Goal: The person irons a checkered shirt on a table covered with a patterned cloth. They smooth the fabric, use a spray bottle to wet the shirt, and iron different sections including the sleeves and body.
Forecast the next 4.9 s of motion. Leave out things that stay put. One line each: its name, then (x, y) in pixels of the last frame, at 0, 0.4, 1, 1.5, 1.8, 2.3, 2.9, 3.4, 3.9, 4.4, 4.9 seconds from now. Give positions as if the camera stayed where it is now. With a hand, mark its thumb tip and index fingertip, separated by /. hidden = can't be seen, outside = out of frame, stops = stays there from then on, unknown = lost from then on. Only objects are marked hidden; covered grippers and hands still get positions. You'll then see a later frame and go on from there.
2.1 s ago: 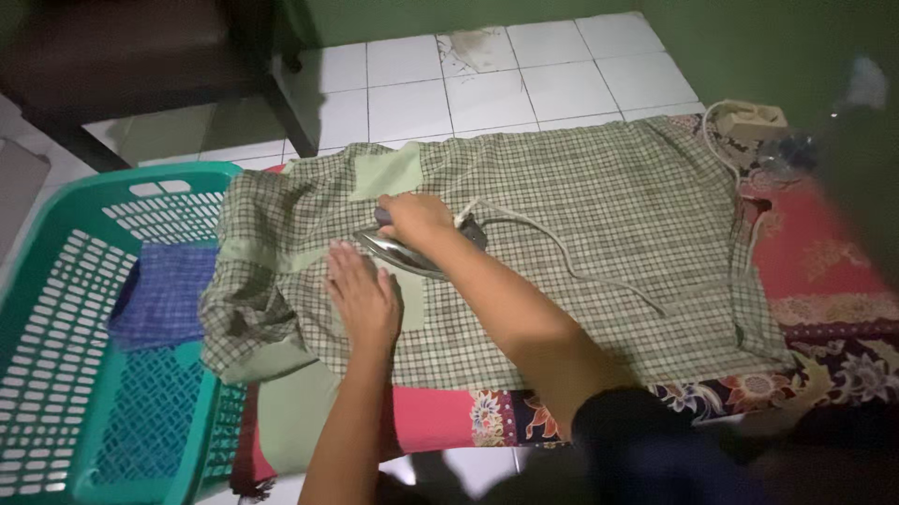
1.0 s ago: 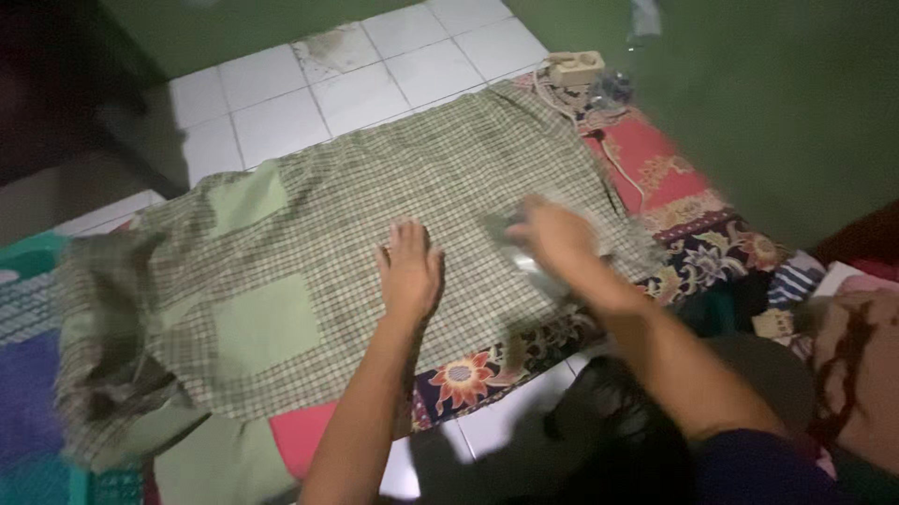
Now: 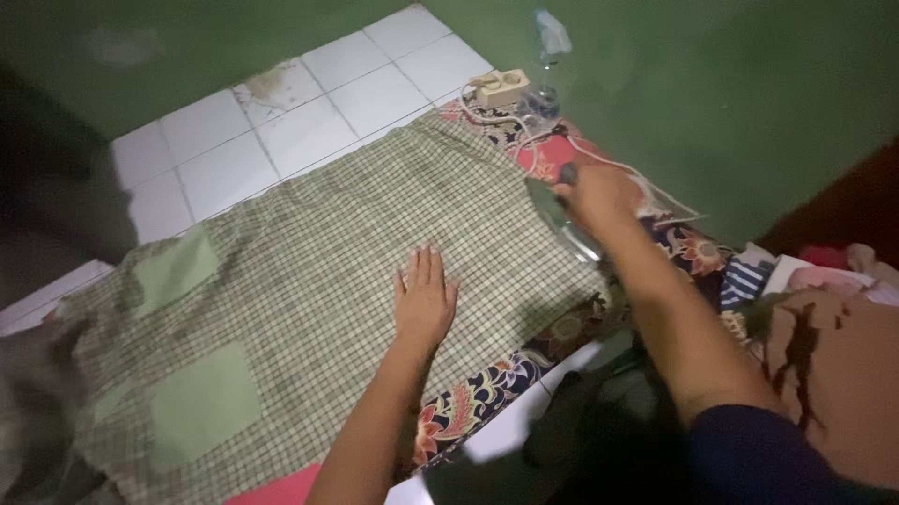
dark gray clothes iron: (579, 224) (618, 232) (618, 232) (618, 232) (618, 232) (601, 214) (465, 203) (314, 263) (239, 283) (204, 268) (190, 248)
green checkered shirt: (316, 316) (316, 316) (316, 316) (306, 324) (317, 329) (317, 329) (317, 329) (297, 329) (295, 328) (300, 331) (324, 326)
left hand: (455, 282)/(431, 251) (409, 354)/(389, 308) (259, 473)/(258, 406) (257, 499)/(261, 478) (279, 386)/(291, 365) (362, 295)/(344, 265) (322, 287)/(301, 264) (187, 273)/(175, 264) (153, 280)/(120, 277) (96, 286)/(65, 283) (136, 299)/(115, 291)
right hand: (553, 194)/(578, 180) (539, 208)/(548, 205) (508, 312)/(486, 285) (564, 339)/(558, 326) (549, 212)/(557, 204) (574, 166)/(596, 161) (443, 183)/(457, 175) (326, 277)/(322, 255) (264, 294)/(267, 276) (219, 284)/(224, 266) (163, 239)/(179, 217)

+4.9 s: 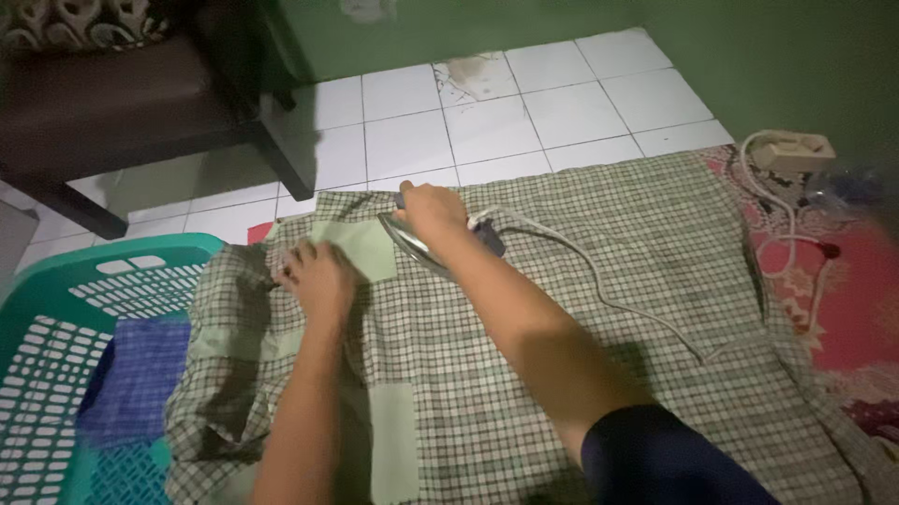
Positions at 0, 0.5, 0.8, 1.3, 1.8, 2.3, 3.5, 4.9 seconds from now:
dark gray clothes iron: (438, 243) (648, 232) (628, 304) (772, 245) (816, 306) (885, 315) (885, 315) (550, 365)
left hand: (345, 262)/(329, 247) (443, 276)/(422, 248) (491, 257)/(472, 233) (575, 280)/(548, 249) (555, 302)/(539, 273) (457, 374)/(449, 353) (415, 390)/(410, 381) (367, 284)/(353, 259)
right hand: (396, 218)/(413, 199) (620, 202)/(642, 187) (588, 255)/(609, 248) (760, 198)/(777, 195) (797, 263)/(813, 252) (762, 336)/(756, 321) (840, 411)/(831, 400) (520, 363)/(527, 326)

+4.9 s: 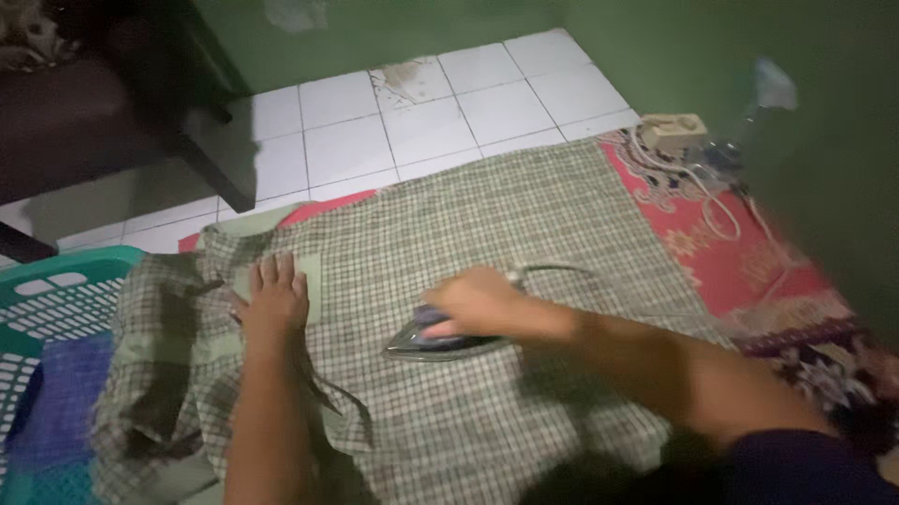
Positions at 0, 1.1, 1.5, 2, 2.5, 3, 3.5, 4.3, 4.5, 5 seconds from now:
dark gray clothes iron: (452, 331) (369, 237) (537, 186) (599, 179) (572, 258) (748, 272) (866, 363) stops
green checkered shirt: (407, 337) (407, 337) (407, 337) (407, 337) (407, 337) (407, 337) (407, 337) (436, 324) (411, 313) (409, 307)
left hand: (301, 277)/(288, 255) (320, 248)/(302, 228) (371, 236)/(351, 215) (445, 226)/(425, 204) (439, 234)/(420, 211) (488, 293)/(477, 266) (480, 480)/(475, 422) outside/(378, 482) (308, 473)/(306, 456) (172, 465)/(199, 447)
right hand: (428, 332)/(439, 301) (348, 219)/(364, 208) (509, 161)/(535, 162) (581, 155)/(602, 151) (545, 237)/(559, 228) (723, 229)/(751, 215) (573, 453)/(585, 429) (665, 445)/(643, 424) (710, 396)/(699, 385) (856, 355)/(828, 349)

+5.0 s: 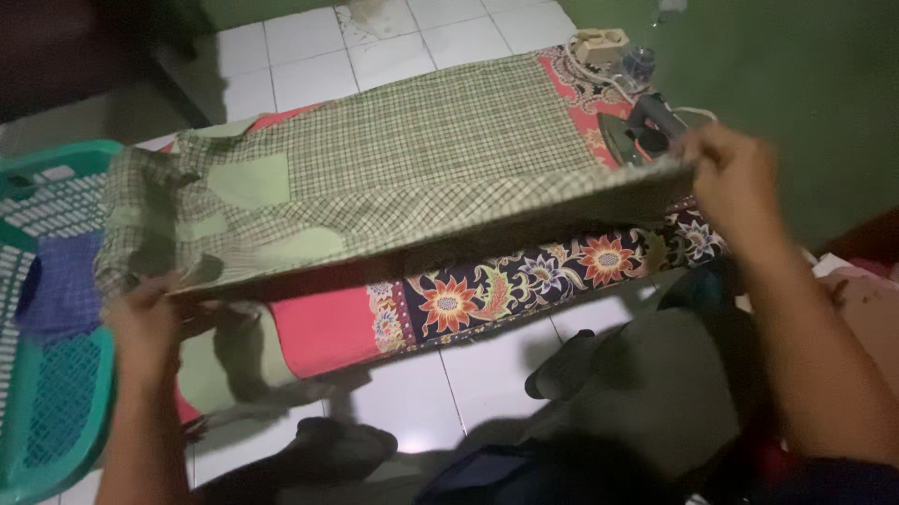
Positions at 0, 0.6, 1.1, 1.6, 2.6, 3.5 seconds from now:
dark gray clothes iron: (646, 137) (646, 137) (646, 137) (646, 137) (676, 120) (649, 40)
green checkered shirt: (365, 189) (375, 195) (357, 197) (370, 187) (401, 170) (401, 170)
left hand: (169, 299)/(190, 289) (158, 224)/(144, 228) (336, 275)/(338, 250) (335, 291)/(334, 281) (487, 208)/(471, 173) (482, 208)/(466, 177)
right hand: (693, 171)/(675, 170) (607, 113)/(604, 107) (619, 201)/(622, 199) (637, 200)/(639, 204) (655, 114)/(664, 111) (646, 86)/(668, 68)

